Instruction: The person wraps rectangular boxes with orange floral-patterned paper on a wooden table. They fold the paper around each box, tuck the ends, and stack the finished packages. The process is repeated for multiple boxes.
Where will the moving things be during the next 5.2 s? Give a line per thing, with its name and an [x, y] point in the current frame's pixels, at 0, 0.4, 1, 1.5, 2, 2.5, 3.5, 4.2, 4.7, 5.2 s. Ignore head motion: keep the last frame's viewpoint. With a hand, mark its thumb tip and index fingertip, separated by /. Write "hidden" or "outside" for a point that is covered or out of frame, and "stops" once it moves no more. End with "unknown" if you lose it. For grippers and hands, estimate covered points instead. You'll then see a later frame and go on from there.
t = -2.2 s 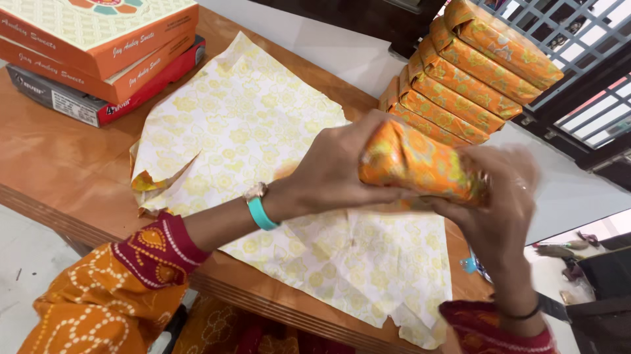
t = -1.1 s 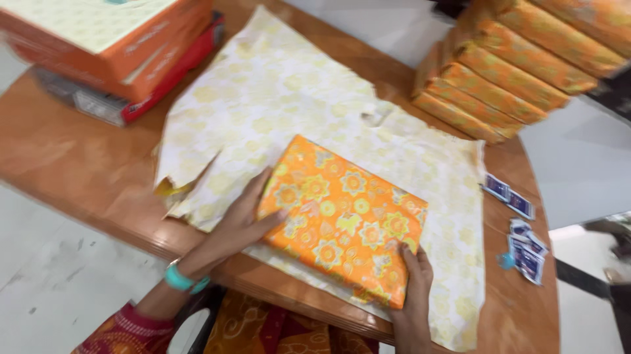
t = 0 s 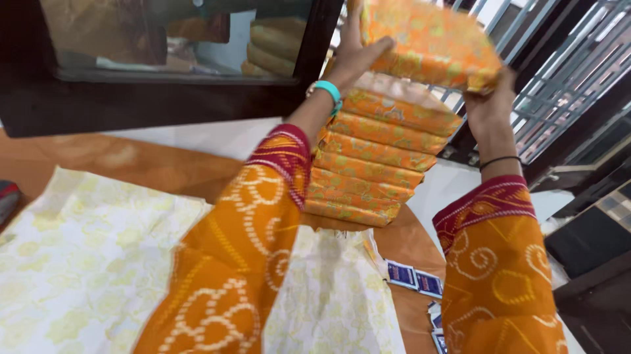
box wrapped in orange floral paper: [429, 44] [409, 91] [412, 93] [398, 175] stops
cream and orange sweets box: outside outside outside outside outside outside outside outside [256, 352] [256, 352]
left hand: [400, 40]/outside [373, 71]/[357, 88] unknown
right hand: [511, 64]/[488, 67] [478, 93]/[482, 88] [460, 109]/[467, 103] [381, 223]/[386, 194] outside outside outside outside outside [417, 302]/[416, 282]

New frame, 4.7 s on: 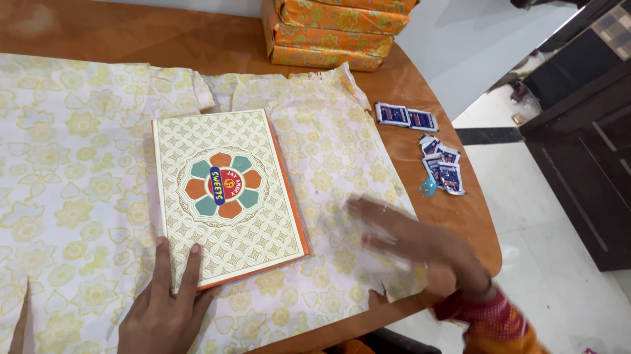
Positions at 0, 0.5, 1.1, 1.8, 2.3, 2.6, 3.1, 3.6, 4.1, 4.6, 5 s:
orange floral wrapping paper sheet: [182, 202] [182, 202] [182, 202] [182, 202] [182, 202] [182, 202] [182, 202] [195, 222] [189, 231] [169, 220] [164, 221]
left hand: [215, 285]/[196, 246] [219, 282]/[204, 241] [216, 283]/[196, 237] [206, 290]/[195, 250] [203, 292]/[189, 253] [197, 295]/[192, 256] [195, 294]/[187, 256] [196, 297]/[186, 261] [198, 295]/[198, 263] [207, 303]/[198, 271] [208, 308]/[192, 278]
right hand: [367, 236]/[354, 205] [398, 141]/[399, 122] [410, 131]/[410, 121] [375, 198]/[395, 181] [384, 188]/[397, 189] [386, 186]/[399, 183] [387, 182]/[396, 185] [394, 181]/[408, 149] [341, 146]/[336, 102] [219, 192]/[203, 144] [243, 213]/[221, 182]

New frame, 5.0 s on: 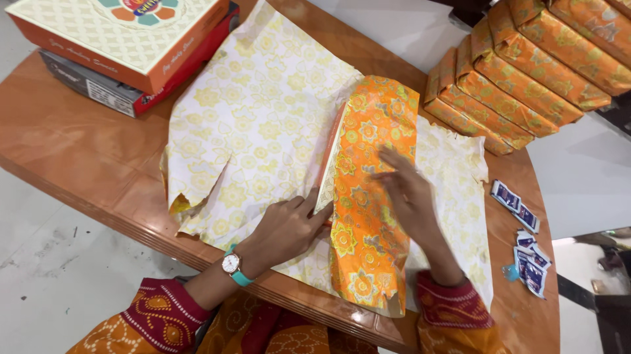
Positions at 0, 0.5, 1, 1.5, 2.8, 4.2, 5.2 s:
orange floral wrapping paper sheet: [301, 167] [306, 165] [308, 161] [303, 169] [283, 140] [296, 164] [334, 165]
left hand: [328, 229]/[332, 203] [318, 224]/[328, 198] [317, 214]/[316, 191] [360, 149]/[349, 86] [426, 109]/[415, 94] [317, 213]/[301, 159] [428, 202]/[433, 197]
right hand: [382, 182]/[381, 155] [383, 216]/[392, 189] [370, 220]/[389, 190] [368, 216]/[390, 188] [350, 225]/[376, 188] [369, 226]/[386, 198] [360, 255]/[358, 240]

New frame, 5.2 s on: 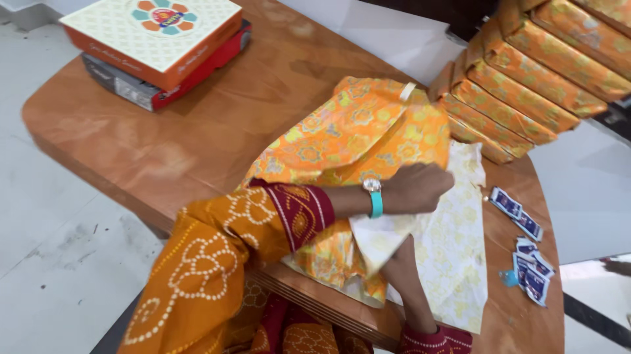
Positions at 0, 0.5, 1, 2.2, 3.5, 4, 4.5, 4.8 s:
cream and orange sweets box: hidden hidden [374, 190] [381, 199] [380, 185] [381, 185] stops
orange floral wrapping paper sheet: [345, 162] [350, 183] [369, 194] [376, 203] [376, 186] stops
left hand: [433, 192]/[437, 187] [423, 219]/[415, 211] [301, 142]/[298, 120] [343, 214]/[343, 194] [369, 229]/[376, 198] [371, 228]/[375, 188] [373, 227]/[373, 194] [375, 224]/[374, 194]
right hand: [369, 245]/[368, 231] [446, 226]/[438, 223] [411, 229]/[422, 216] [412, 237]/[425, 225] [414, 236]/[412, 234] [415, 235]/[411, 233] [420, 233]/[411, 230] [423, 234]/[417, 229]

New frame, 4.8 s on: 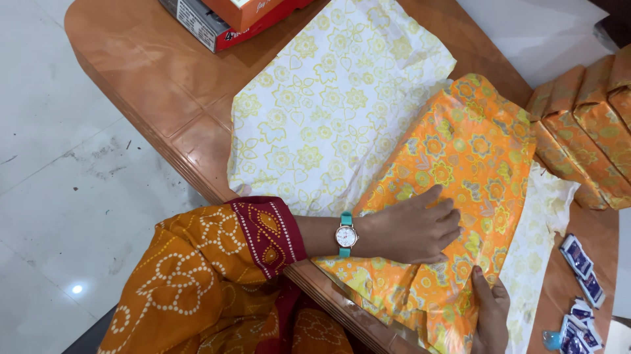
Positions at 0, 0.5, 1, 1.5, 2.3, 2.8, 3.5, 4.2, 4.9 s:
cream and orange sweets box: [452, 197] [455, 196] [495, 193] [466, 197] [471, 199] [516, 217] [516, 252] [501, 236] [470, 228]
orange floral wrapping paper sheet: [449, 202] [452, 200] [490, 191] [464, 197] [467, 198] [513, 217] [514, 252] [495, 230] [470, 228]
left hand: [441, 264]/[451, 227] [449, 264]/[470, 228] [447, 347]/[493, 290] [430, 289]/[453, 263] [472, 279]/[483, 266] [504, 322]/[529, 310] outside [527, 335]/[512, 322] [452, 160]/[490, 136]
right hand: [480, 274]/[474, 264] [486, 272]/[481, 262] [489, 274]/[479, 268] [462, 263]/[460, 244] [492, 265]/[487, 242] [539, 307]/[532, 273] [561, 340]/[555, 295] [542, 290]/[605, 262] [517, 258]/[564, 197]

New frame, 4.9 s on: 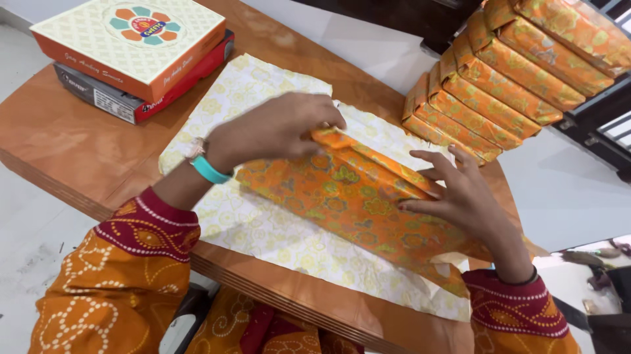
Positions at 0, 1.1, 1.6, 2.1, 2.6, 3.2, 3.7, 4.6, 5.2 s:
cream and orange sweets box: [360, 197] [368, 193] [380, 193] [377, 191] [375, 185] [377, 183] [376, 179] [369, 181] [367, 174]
orange floral wrapping paper sheet: [360, 197] [368, 193] [380, 193] [377, 191] [375, 185] [377, 183] [376, 179] [369, 181] [367, 174]
left hand: [323, 150]/[337, 127] [361, 178]/[378, 159] [375, 180]/[384, 145] [374, 176]/[385, 143] [368, 170]/[378, 142] [364, 163]/[376, 134] [363, 162]/[375, 133] [359, 162]/[368, 141] [351, 161]/[364, 138]
right hand: [404, 209]/[413, 156] [405, 208]/[420, 181] [440, 209]/[444, 191] [427, 217]/[445, 170] [417, 215]/[437, 171] [331, 283]/[331, 248] [352, 282]/[354, 258] [433, 209]/[446, 179] [424, 196]/[437, 172]

